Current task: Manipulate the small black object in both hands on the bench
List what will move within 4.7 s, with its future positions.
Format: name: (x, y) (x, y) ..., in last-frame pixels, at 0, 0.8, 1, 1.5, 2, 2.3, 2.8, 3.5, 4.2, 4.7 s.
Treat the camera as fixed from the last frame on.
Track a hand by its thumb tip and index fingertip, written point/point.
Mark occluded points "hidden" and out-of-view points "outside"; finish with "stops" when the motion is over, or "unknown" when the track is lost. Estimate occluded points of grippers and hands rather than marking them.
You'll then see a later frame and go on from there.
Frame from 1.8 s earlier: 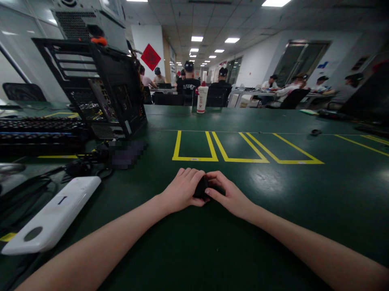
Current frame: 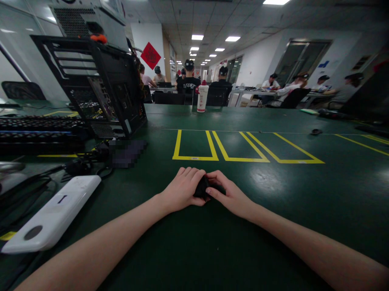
small black object: (202, 187) (202, 187) (202, 187) (201, 189) (202, 202) (202, 202) (201, 202) (202, 202) (201, 201) (195, 205)
left hand: (205, 200)/(207, 176) (204, 200)/(207, 176) (205, 200)/(207, 176) (204, 201)/(207, 177) (205, 215)/(209, 187) (205, 217)/(209, 189) (207, 216)/(209, 189) (207, 216)/(211, 189) (199, 219)/(204, 188) (197, 227)/(199, 192)
right hand: (208, 191)/(204, 179) (208, 195)/(205, 181) (208, 189)/(206, 182) (208, 196)/(204, 183) (207, 204)/(207, 194) (208, 210)/(207, 197) (208, 206)/(207, 192) (209, 208)/(206, 195) (208, 211)/(203, 192) (204, 213)/(197, 192)

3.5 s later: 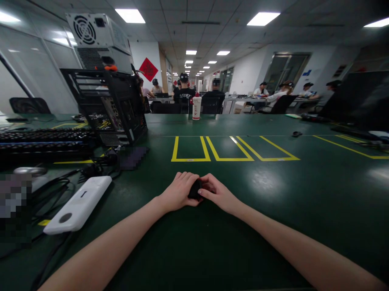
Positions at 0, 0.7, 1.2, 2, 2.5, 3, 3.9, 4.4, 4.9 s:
left hand: (200, 201)/(202, 181) (194, 206)/(198, 181) (192, 211)/(194, 185) (193, 212)/(198, 184) (194, 201)/(197, 179) stops
right hand: (200, 192)/(198, 184) (200, 196)/(196, 183) (197, 198)/(192, 183) (201, 204)/(197, 198) (201, 192)/(196, 180) (197, 189)/(194, 178) stops

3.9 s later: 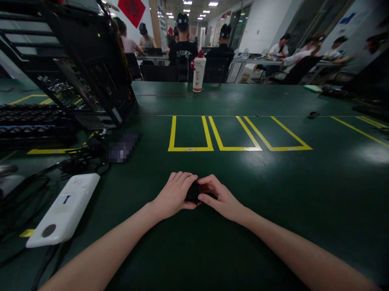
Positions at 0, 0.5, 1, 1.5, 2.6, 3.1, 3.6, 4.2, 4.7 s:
right hand: (201, 197)/(198, 185) (202, 199)/(199, 186) (200, 200)/(197, 186) (200, 203)/(197, 186) (200, 205)/(199, 189) (200, 198)/(196, 185) (200, 204)/(199, 188) (200, 198)/(197, 186) (199, 195)/(197, 185)

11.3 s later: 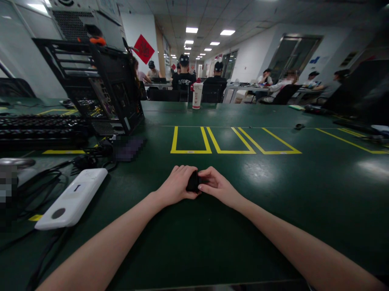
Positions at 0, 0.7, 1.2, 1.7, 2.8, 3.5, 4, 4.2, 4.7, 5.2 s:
right hand: (200, 188)/(200, 178) (201, 186)/(199, 176) (201, 187)/(200, 177) (202, 192)/(200, 178) (201, 189)/(198, 175) (201, 191)/(199, 176) (201, 188)/(197, 175) (201, 191)/(199, 176) (198, 187)/(196, 175) (201, 180)/(197, 180)

